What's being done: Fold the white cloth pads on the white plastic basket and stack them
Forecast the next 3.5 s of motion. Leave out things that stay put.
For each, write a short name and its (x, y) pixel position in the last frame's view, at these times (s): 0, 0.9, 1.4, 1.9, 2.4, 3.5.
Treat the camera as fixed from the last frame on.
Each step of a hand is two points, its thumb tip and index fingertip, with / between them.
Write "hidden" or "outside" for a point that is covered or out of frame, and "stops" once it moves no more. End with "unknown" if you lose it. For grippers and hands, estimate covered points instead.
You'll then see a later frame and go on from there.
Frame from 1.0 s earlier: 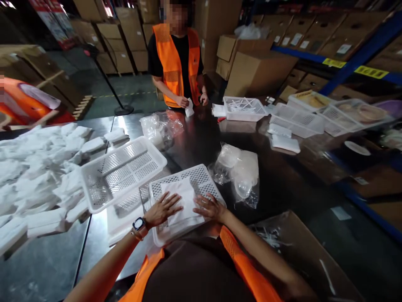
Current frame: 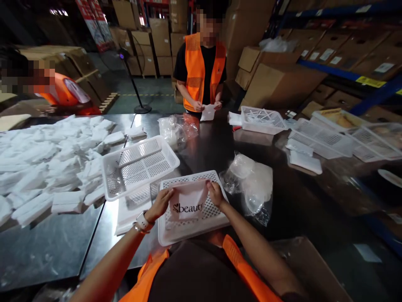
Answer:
white cloth pouch: (188, 203) (187, 194) (187, 194) (186, 197) (187, 198) (179, 205)
left hand: (174, 187)/(177, 195) (175, 204)/(179, 205) (173, 194)/(176, 200) (172, 195)/(174, 194) (172, 194)/(174, 194) (166, 194)/(172, 197)

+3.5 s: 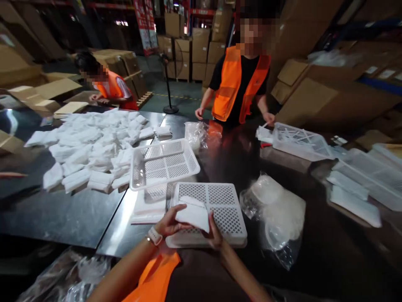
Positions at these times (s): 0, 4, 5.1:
white cloth pouch: (150, 206) hidden (197, 190)
right hand: (210, 211)/(191, 209) (215, 262)/(211, 251) (200, 210)/(199, 211)

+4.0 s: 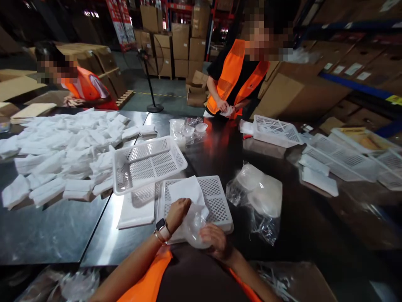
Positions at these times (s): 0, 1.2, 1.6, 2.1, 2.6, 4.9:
white cloth pouch: hidden (185, 184) (198, 180) (193, 179) (195, 188) (192, 205)
right hand: (204, 248)/(200, 239) (189, 203)/(188, 205) unknown

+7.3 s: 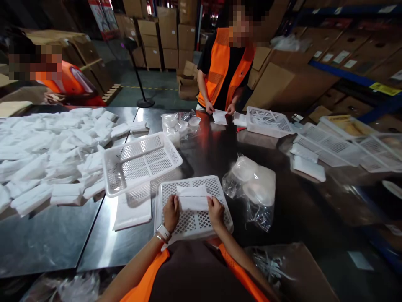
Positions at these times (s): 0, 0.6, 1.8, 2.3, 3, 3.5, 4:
white cloth pouch: (133, 210) (133, 210) (133, 210) (140, 208) (144, 201) (176, 195) (184, 196)
translucent round pad: hidden hidden hidden hidden (241, 197) (215, 190) (193, 217)
left hand: (176, 198)/(178, 201) (179, 197)/(182, 196) (130, 207)/(134, 201) (135, 214)/(140, 210) (139, 201)/(141, 195) (180, 213)/(185, 212) (183, 212)/(193, 207)
right hand: (209, 196)/(210, 206) (202, 197)/(197, 191) (223, 200)/(218, 196) (245, 200)/(245, 194) (239, 199)/(238, 197) (212, 200)/(206, 195) (193, 218)/(188, 222)

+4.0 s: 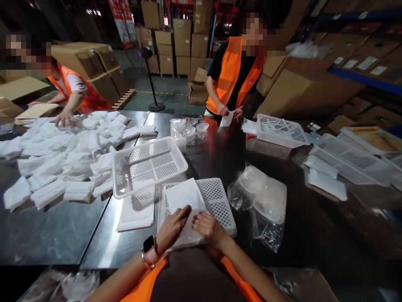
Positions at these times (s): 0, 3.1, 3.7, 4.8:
white cloth pouch: (185, 204) (189, 217) (189, 215) (192, 201)
left hand: (184, 220)/(194, 216) (162, 235)/(167, 225) (175, 227)/(187, 223) (172, 189)/(175, 197)
right hand: (194, 228)/(189, 232) (267, 272)/(264, 258) (203, 221)/(193, 221) (211, 190)/(207, 197)

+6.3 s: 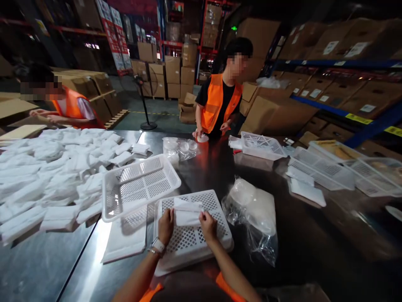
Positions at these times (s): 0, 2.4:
white cloth pouch: (125, 239) (144, 224)
left hand: (172, 211)/(173, 217) (135, 217)/(133, 213)
right hand: (202, 212)/(200, 221) (256, 222)/(253, 211)

